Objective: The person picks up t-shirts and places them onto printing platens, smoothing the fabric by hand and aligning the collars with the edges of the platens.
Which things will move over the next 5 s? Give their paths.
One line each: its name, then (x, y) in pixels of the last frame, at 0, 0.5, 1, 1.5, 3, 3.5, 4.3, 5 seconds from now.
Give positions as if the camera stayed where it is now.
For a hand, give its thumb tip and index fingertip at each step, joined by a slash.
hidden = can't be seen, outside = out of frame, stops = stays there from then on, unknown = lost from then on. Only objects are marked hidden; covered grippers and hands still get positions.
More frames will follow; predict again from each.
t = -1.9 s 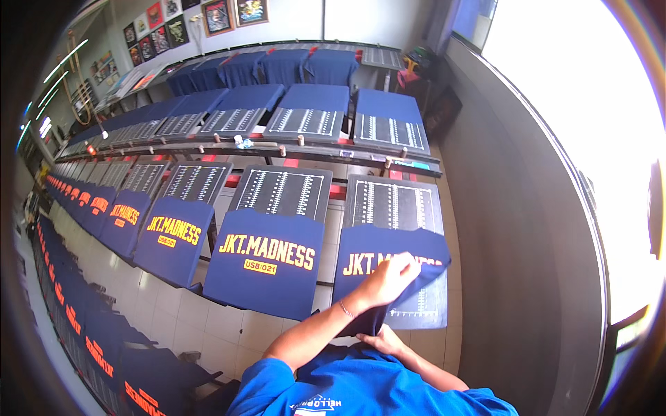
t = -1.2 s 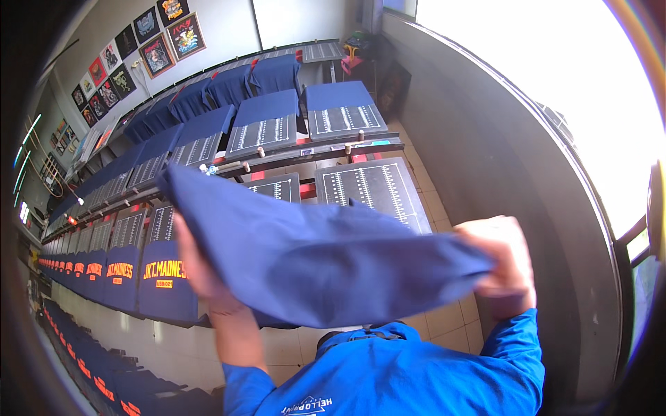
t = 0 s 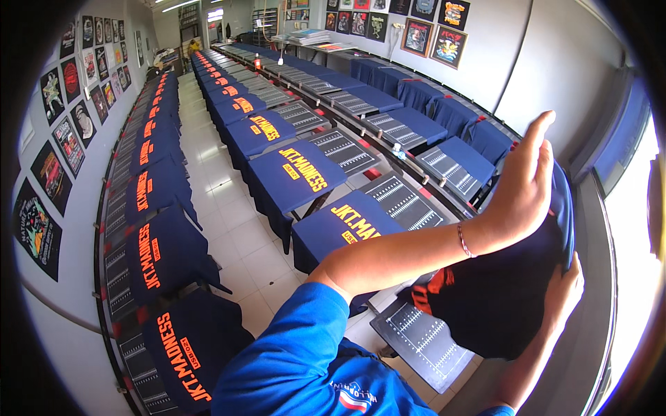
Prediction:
navy printed t-shirt: (497, 286) (534, 236) (463, 306) (438, 320) (436, 333) (433, 331) (438, 325) (440, 322)
left hand: (546, 142)/(546, 119) (527, 118)/(525, 124) (369, 298)/(367, 305) (387, 297)/(380, 294) (430, 288)/(434, 282) (435, 290)/(434, 286) (446, 278)/(446, 272) (375, 274)/(370, 256)
right hand: (569, 267)/(575, 252) (620, 307)/(626, 293) (477, 400)/(486, 389) (459, 377)/(452, 375) (473, 338)/(488, 334) (469, 330)/(473, 331) (478, 317)/(482, 319) (416, 288)/(435, 280)

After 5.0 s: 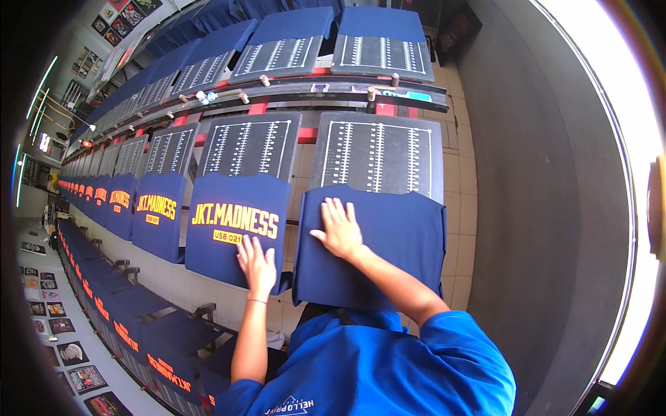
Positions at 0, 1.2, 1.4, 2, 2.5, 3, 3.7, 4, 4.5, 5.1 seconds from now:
navy printed t-shirt: (237, 229) (201, 246) (117, 134) (207, 244) (236, 226) (236, 239) (235, 234) (233, 235) (241, 242) (229, 240)
left hand: (270, 251)/(252, 239) (207, 259)/(207, 250) (126, 189)/(121, 179) (169, 288)/(171, 282) (198, 255)/(197, 258) (194, 272)/(199, 273) (200, 263)/(200, 270) (198, 257)/(200, 265) (196, 264)/(196, 268) (211, 201)/(206, 188)
right hand: (318, 230)/(333, 201) (155, 199)/(156, 191) (71, 79)/(77, 47) (305, 272)/(301, 266) (311, 288)/(312, 288) (281, 299)/(293, 297) (278, 268)/(299, 261) (282, 285)/(302, 274) (315, 299)/(322, 291) (279, 207)/(288, 203)

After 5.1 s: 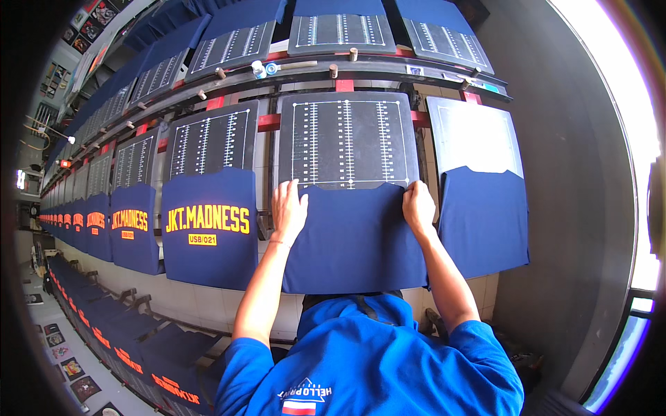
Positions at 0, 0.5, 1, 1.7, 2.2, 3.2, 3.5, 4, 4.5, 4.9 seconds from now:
navy printed t-shirt: (208, 229) (208, 229) (208, 229) (208, 229) (208, 229) (215, 236) (202, 230) (189, 234) (208, 240) (182, 122)
left hand: (304, 196)/(296, 180) (313, 188)/(307, 186) (313, 175)/(306, 171) (296, 266)/(278, 253) (201, 287)/(192, 282) (169, 320)/(171, 307) (169, 266)/(167, 274) (154, 271)/(162, 272) (191, 290)/(196, 268) (61, 142)/(60, 132)
right hand: (400, 192)/(409, 186) (401, 182)/(405, 182) (396, 169)/(401, 170) (341, 194)/(363, 170) (416, 193)/(436, 177) (388, 178)/(413, 172) (218, 257)/(226, 253) (159, 266)/(166, 262) (77, 347)/(67, 321) (199, 16)/outside

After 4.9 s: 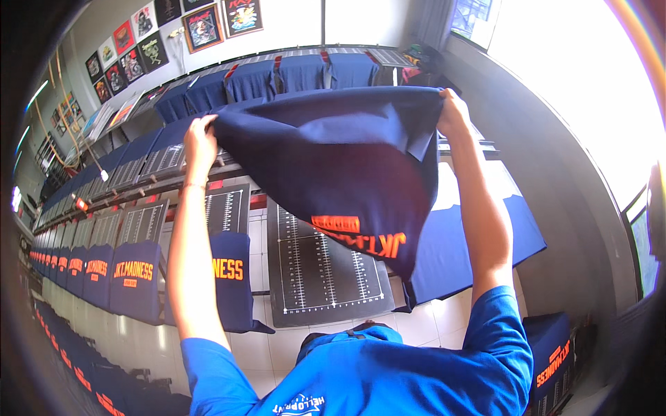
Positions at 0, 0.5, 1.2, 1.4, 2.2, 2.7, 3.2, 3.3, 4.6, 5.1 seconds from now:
navy printed t-shirt: (338, 166) (318, 216) (325, 267) (326, 267) (332, 291) (334, 285) (328, 279) (329, 279) (334, 280) (323, 274)
navy printed t-shirt: (229, 279) (229, 279) (229, 279) (229, 279) (229, 279) (229, 279) (229, 279) (229, 279) (229, 279) (209, 287)
left hand: (207, 125)/(212, 115) (223, 243)/(224, 238) (267, 304)/(272, 308) (265, 310)/(268, 313) (261, 337)/(259, 338) (294, 244)/(292, 242) (287, 236)/(287, 234) (288, 237)/(287, 235) (174, 316)/(172, 315) (172, 326)/(182, 332)
right hand: (437, 102)/(437, 94) (431, 226)/(428, 230) (383, 280)/(400, 267) (388, 280)/(398, 277) (410, 320)/(419, 320) (361, 242)/(366, 236) (358, 226)/(363, 226) (358, 226)/(363, 226) (380, 235)/(398, 224) (183, 344)/(194, 344)

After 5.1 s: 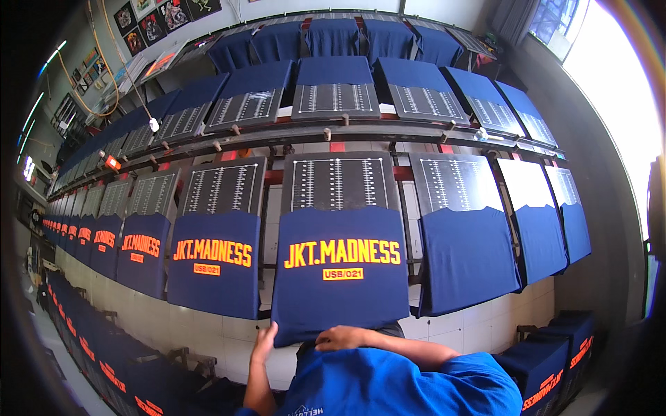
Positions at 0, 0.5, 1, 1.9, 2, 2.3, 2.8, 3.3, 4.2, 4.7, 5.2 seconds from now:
navy printed t-shirt: (341, 270) (355, 267) (352, 179) (343, 259) (343, 253) (342, 260) (341, 263) (341, 272) (340, 265) (337, 263) (341, 269)
left hand: (273, 320)/(281, 323) (342, 325)/(339, 315) (189, 137)/(192, 120) (288, 340)/(277, 311) (279, 294)/(276, 289) (265, 320)/(268, 328) (274, 315)/(274, 318) (272, 313)/(269, 311) (305, 216)/(302, 215) (305, 242)/(298, 223) (264, 302)/(269, 307)
right hand: (316, 349)/(318, 343) (381, 273)/(374, 258) (476, 106)/(468, 108) (414, 284)/(411, 280) (410, 290)/(408, 286) (419, 316)/(416, 314) (413, 311)/(414, 310) (416, 318)/(422, 315) (386, 216)/(390, 217) (362, 247)/(369, 227) (302, 244)/(317, 221)

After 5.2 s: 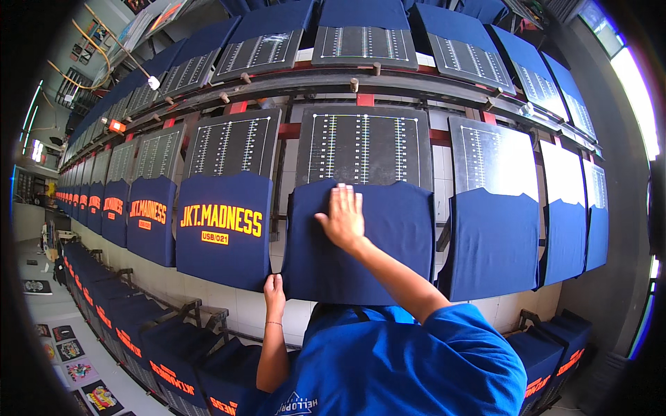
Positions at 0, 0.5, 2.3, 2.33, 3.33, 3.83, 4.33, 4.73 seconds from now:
navy printed t-shirt: (221, 228) (221, 228) (172, 233) (178, 232) (238, 230) (245, 236) (227, 236) (231, 236)
left hand: (276, 273)/(281, 276) (257, 276)/(258, 274) (142, 274)/(141, 266) (149, 278)/(149, 269) (187, 274)/(192, 275) (192, 281)/(193, 281) (199, 223)/(193, 206) (193, 192)/(191, 189)
right hand: (319, 214)/(337, 188) (443, 209)/(466, 197) (255, 249)/(256, 241) (261, 252)/(262, 246) (292, 284)/(297, 281) (299, 294)/(312, 294) (275, 218)/(292, 203) (279, 199)/(298, 189)

